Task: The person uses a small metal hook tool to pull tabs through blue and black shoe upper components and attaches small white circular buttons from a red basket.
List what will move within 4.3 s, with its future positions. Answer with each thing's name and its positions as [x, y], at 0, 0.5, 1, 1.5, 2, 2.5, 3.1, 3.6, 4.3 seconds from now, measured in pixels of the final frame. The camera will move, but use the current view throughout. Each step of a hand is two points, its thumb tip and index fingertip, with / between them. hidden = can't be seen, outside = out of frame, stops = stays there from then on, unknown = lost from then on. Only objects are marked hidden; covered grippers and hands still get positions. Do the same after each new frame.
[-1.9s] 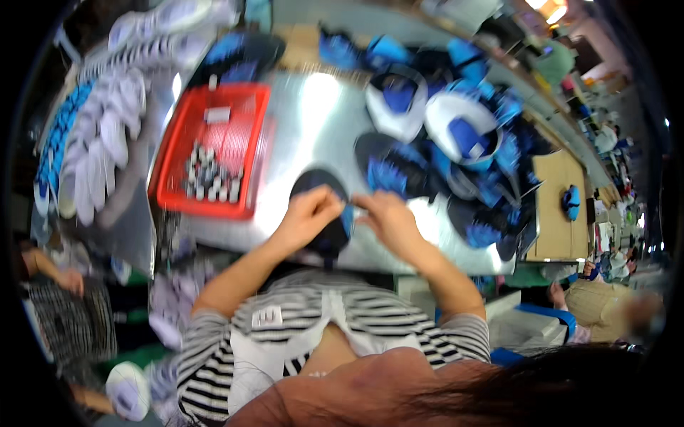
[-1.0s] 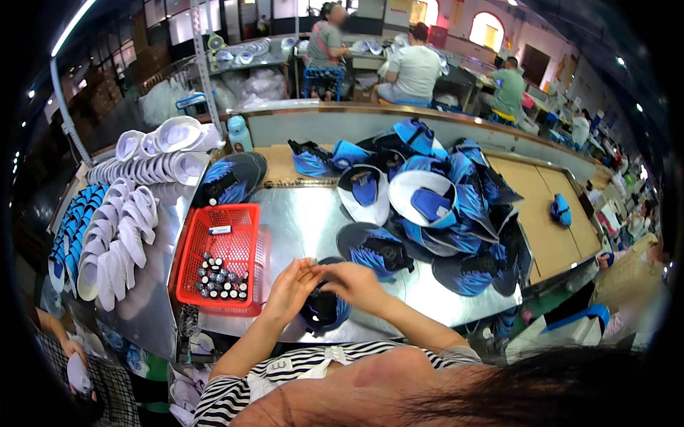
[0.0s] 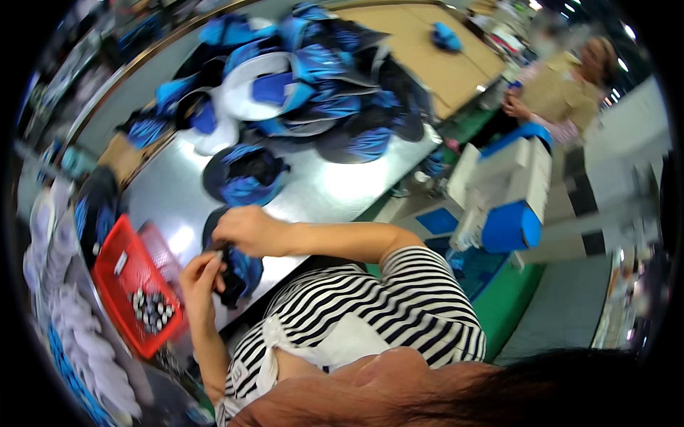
small dark metal hand tool: hidden [245, 222] [248, 238] [243, 228] [218, 168] [209, 82] [235, 103] [239, 101] hidden
blue and black shoe upper: [233, 262] [233, 251] [228, 249] [226, 248] [174, 274] [85, 219] [85, 227] stops
blue and black shoe upper: [144, 128] [144, 128] [144, 128] [144, 128] [144, 128] [144, 128] [164, 133] [156, 214] [233, 254]
blue and black shoe upper with white lining: [207, 121] [207, 121] [207, 121] [207, 121] [207, 121] [218, 117] [209, 139] [212, 141] [198, 158]
round white and black button: hidden [240, 237] [233, 234] hidden hidden hidden [86, 233] hidden hidden
left hand: [216, 257]/[220, 254] [226, 249]/[230, 245] [223, 247]/[225, 247] [232, 243]/[233, 245] [128, 267]/[127, 264] [90, 214]/[83, 208] [159, 148]/[159, 136] [208, 219]/[193, 200] [130, 291]/[129, 284]
right hand: [230, 241]/[221, 237] [237, 240]/[237, 240] [257, 238]/[239, 228] [255, 234]/[234, 220] [217, 174]/[198, 161] [198, 92]/[204, 84] [226, 118]/[228, 110] [237, 115]/[233, 108] [252, 175]/[233, 171]

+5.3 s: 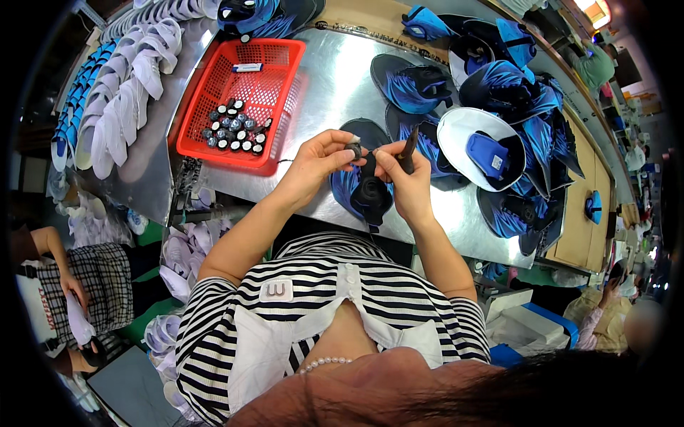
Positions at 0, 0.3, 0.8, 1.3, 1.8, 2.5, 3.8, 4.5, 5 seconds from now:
small dark metal hand tool: [408, 151] [410, 166] [409, 174] [394, 175] [396, 164] [417, 140] [425, 145] [411, 146] [437, 147]
round white and black button: [354, 152] [354, 150] [354, 153] [359, 161] [362, 177] [392, 140] [400, 148] [387, 168] [377, 158]
left hand: [350, 153]/[355, 139] [353, 156]/[360, 137] [355, 160]/[365, 139] [360, 171]/[369, 144] [357, 182]/[365, 145] [351, 191]/[364, 173] [372, 172]/[365, 172] [380, 177]/[382, 170] [365, 150]/[372, 155]
right hand: [381, 153]/[380, 151] [383, 165]/[383, 166] [387, 170]/[388, 171] [379, 172]/[383, 172] [378, 174]/[376, 180] [393, 146]/[394, 145] [409, 150]/[406, 149] [390, 158]/[390, 156] [424, 152]/[416, 159]

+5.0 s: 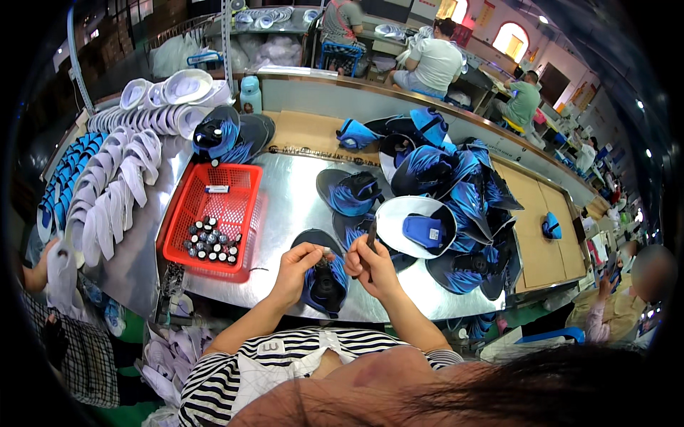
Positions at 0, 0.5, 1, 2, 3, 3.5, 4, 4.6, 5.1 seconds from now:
small dark metal hand tool: [372, 236] [384, 233] [364, 257] [349, 260] [364, 271] [354, 263] [353, 277] [361, 271] [433, 238]
blue and black shoe upper: [320, 273] [320, 273] [320, 273] [320, 273] [320, 273] [320, 273] [320, 273] [322, 280] [293, 152]
round white and black button: [327, 255] [330, 261] [333, 267] hidden hidden [335, 272] hidden hidden hidden
left hand: [317, 250]/[323, 254] [342, 258]/[341, 251] [325, 266]/[330, 264] [330, 265]/[327, 271] [324, 262]/[325, 261] [325, 269]/[329, 266] [330, 269]/[331, 272] [315, 270]/[313, 281] [299, 159]/[305, 145]
right hand: [362, 242]/[357, 250] [369, 238]/[363, 243] [343, 265]/[342, 262] [354, 271]/[352, 258] [346, 260]/[343, 253] [339, 272]/[340, 272] [347, 290]/[342, 269] [371, 269]/[369, 260] [433, 254]/[430, 240]

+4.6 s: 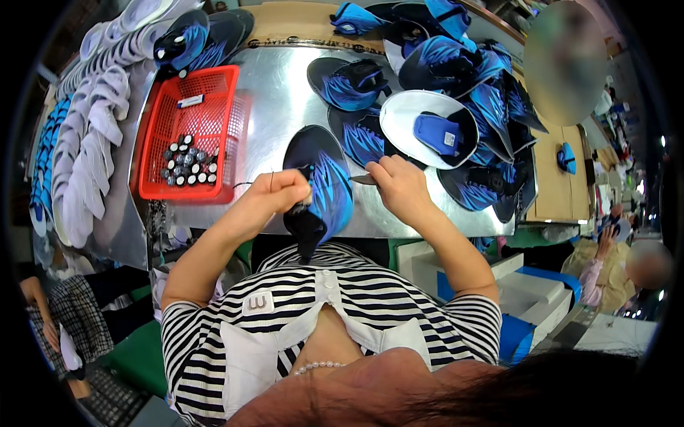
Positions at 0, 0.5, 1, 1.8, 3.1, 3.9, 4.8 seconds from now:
small dark metal hand tool: [364, 179] [449, 145] [420, 121] [377, 90] [312, 157] [304, 159] [301, 170]
blue and black shoe upper: [317, 192] [278, 42] [277, 20] stops
blue and black shoe upper with white lining: [347, 83] [347, 83] [341, 77] [285, 176] stops
blue and black shoe upper with white lining: [429, 129] [432, 130] [434, 127] [334, 110] [317, 110] stops
left hand: [306, 185]/[306, 197] [282, 47]/[288, 29] [365, 94]/[368, 64] [235, 198]/[243, 167] [262, 166]/[264, 152] [271, 175]/[274, 162] [274, 180]/[275, 163]
right hand: [376, 177]/[374, 167] [449, 163]/[447, 147] [448, 170]/[450, 162] [367, 88]/[370, 89] [287, 171]/[293, 157] [283, 174]/[290, 161] [283, 189]/[282, 164]

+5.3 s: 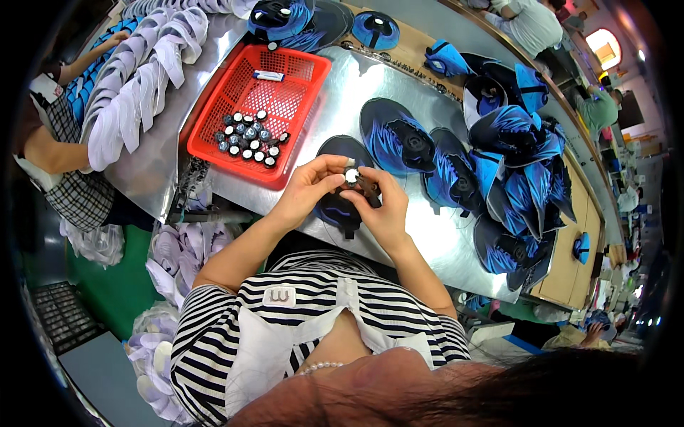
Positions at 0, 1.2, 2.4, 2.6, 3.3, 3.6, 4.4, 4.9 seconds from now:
small dark metal hand tool: [368, 190] [389, 184] [392, 191] [391, 190] [397, 171] [397, 177] [417, 204] [402, 192]
round white and black button: [352, 176] [364, 166] [372, 168] [371, 168] [362, 166] [345, 161] [371, 179] [363, 182]
left hand: [341, 178]/[350, 163] [349, 157]/[368, 156] [357, 155]/[379, 157] [356, 157]/[377, 156] [357, 177]/[360, 161] [344, 170]/[347, 156] [367, 184]/[373, 175] [359, 186]/[369, 170]
right hand: [347, 192]/[362, 173] [366, 176]/[373, 162] [370, 177]/[380, 165] [369, 177]/[380, 165] [373, 174]/[373, 168] [372, 177]/[370, 172] [393, 200]/[390, 197] [383, 199]/[379, 205]

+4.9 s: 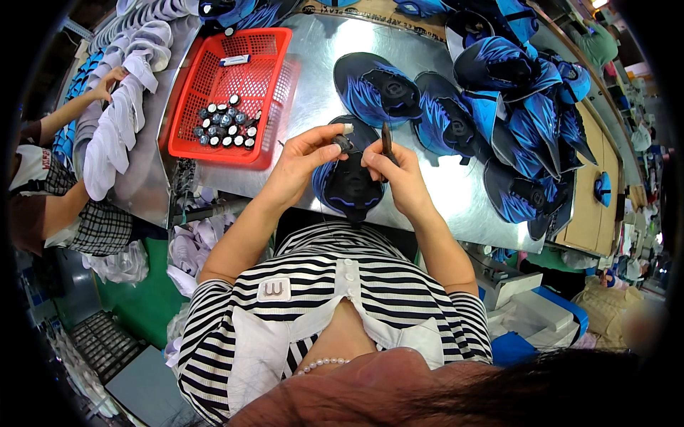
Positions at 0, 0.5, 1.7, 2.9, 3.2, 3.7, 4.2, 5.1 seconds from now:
small dark metal hand tool: [387, 145] [379, 146] [412, 139] [391, 157] [411, 132] [430, 165] [467, 157] [422, 165]
blue and black shoe upper with white lining: [349, 171] [349, 171] [351, 170] [356, 167] [356, 167] [356, 167] [373, 176] [378, 179]
round white and black button: [342, 143] [346, 150] [385, 141] [365, 164] [359, 169] hidden hidden [380, 168]
left hand: [337, 149]/[347, 129] [342, 159]/[350, 136] [366, 159]/[357, 164] [360, 176]/[364, 164] [358, 174]/[358, 166] [318, 123]/[337, 136] [388, 175]/[394, 157] [373, 168]/[379, 165]
right hand: [367, 157]/[365, 164] [358, 158]/[359, 160] [394, 144]/[389, 139] [365, 159]/[366, 154] [381, 138]/[380, 141] [423, 159]/[418, 166] [448, 159]/[439, 158] [396, 182]/[393, 180]

